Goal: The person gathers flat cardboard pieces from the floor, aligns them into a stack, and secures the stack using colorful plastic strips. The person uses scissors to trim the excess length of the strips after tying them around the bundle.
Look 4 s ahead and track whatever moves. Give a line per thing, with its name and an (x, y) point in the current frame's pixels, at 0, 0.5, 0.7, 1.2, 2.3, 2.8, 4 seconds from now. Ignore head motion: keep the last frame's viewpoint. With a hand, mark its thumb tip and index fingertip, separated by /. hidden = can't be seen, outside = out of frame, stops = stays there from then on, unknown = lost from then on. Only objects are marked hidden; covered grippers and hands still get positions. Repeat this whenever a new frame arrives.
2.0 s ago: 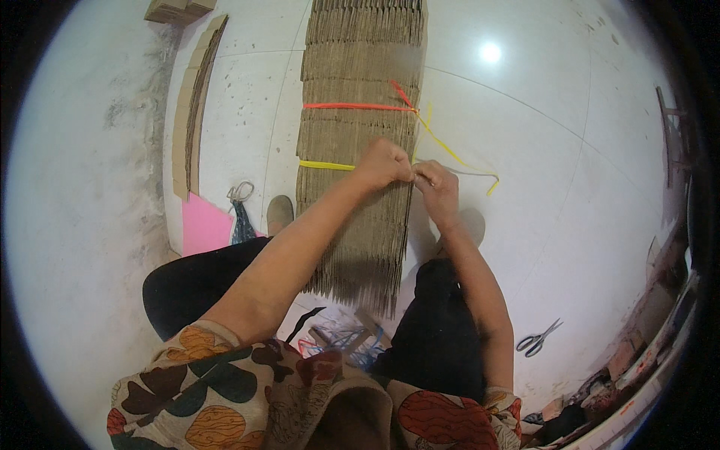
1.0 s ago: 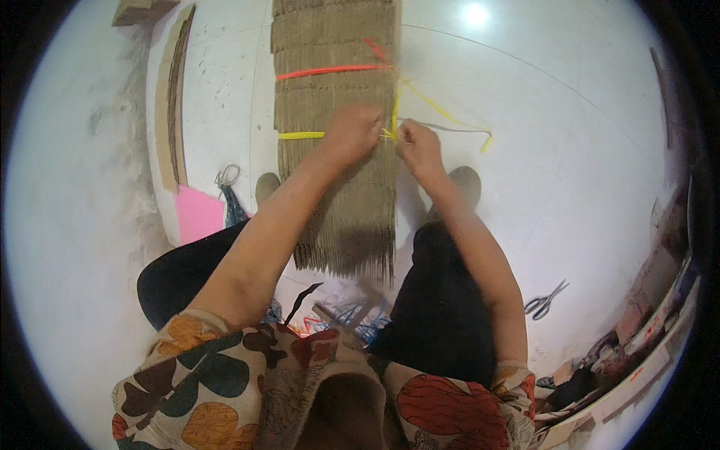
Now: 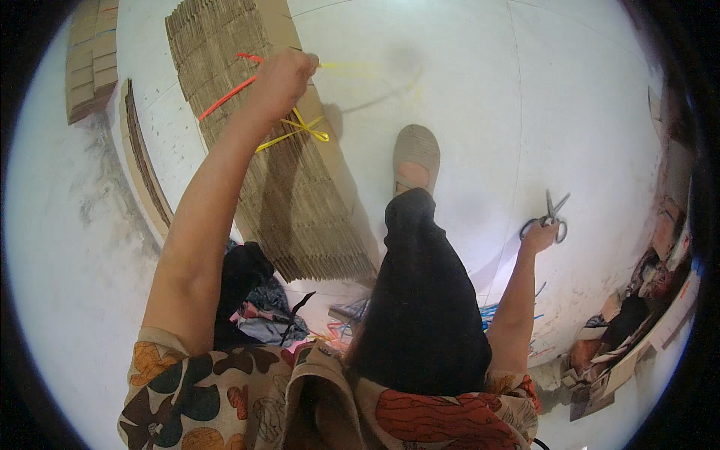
black-handled scissors: (548, 220) (395, 82) (245, 68) (223, 107) (482, 205) hidden hidden
short yellow strip end: (343, 65) (326, 29) (316, 47) hidden (142, 212) hidden hidden
left hand: (304, 70)/(300, 74) (346, 54)/(350, 53) (338, 72)/(338, 78) outside (148, 242)/(147, 234) (274, 312)/(274, 307) outside
right hand: (540, 223)/(555, 219) (438, 126)/(421, 102) (396, 97)/(370, 69) (336, 112)/(334, 78) (483, 211)/(489, 205) (512, 259)/(513, 253) (555, 273)/(547, 275)

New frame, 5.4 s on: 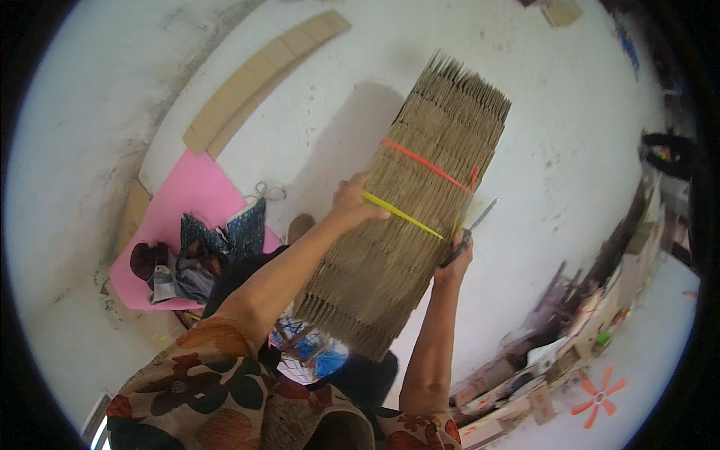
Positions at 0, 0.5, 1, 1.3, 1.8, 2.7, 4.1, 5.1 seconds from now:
tied bundle of cardboard pieces: (407, 208) outside outside outside (298, 28) (200, 273) hidden hidden
black-handled scissors: (467, 234) (463, 67) (455, 32) (452, 27) (450, 117) (324, 334) (344, 351) (340, 352)
yellow plastic tie strip: (403, 215) (386, 9) outside outside (309, 32) (309, 32) hidden hidden
small pile of long cardboard pieces: (259, 79) (259, 79) (259, 79) (259, 79) (259, 79) (259, 79) (250, 169) (242, 163)
left hand: (385, 217)/(367, 179) outside outside outside (294, 151)/(253, 108) (352, 375)/(353, 361) (339, 353)/(338, 343) (335, 354)/(336, 342)
right hand: (458, 232)/(460, 229) (448, 64)/(452, 66) (434, 29)/(437, 25) (435, 18)/(441, 16) (439, 114)/(439, 114) (327, 342)/(326, 333) (267, 250)/(244, 244) (251, 247)/(238, 239)

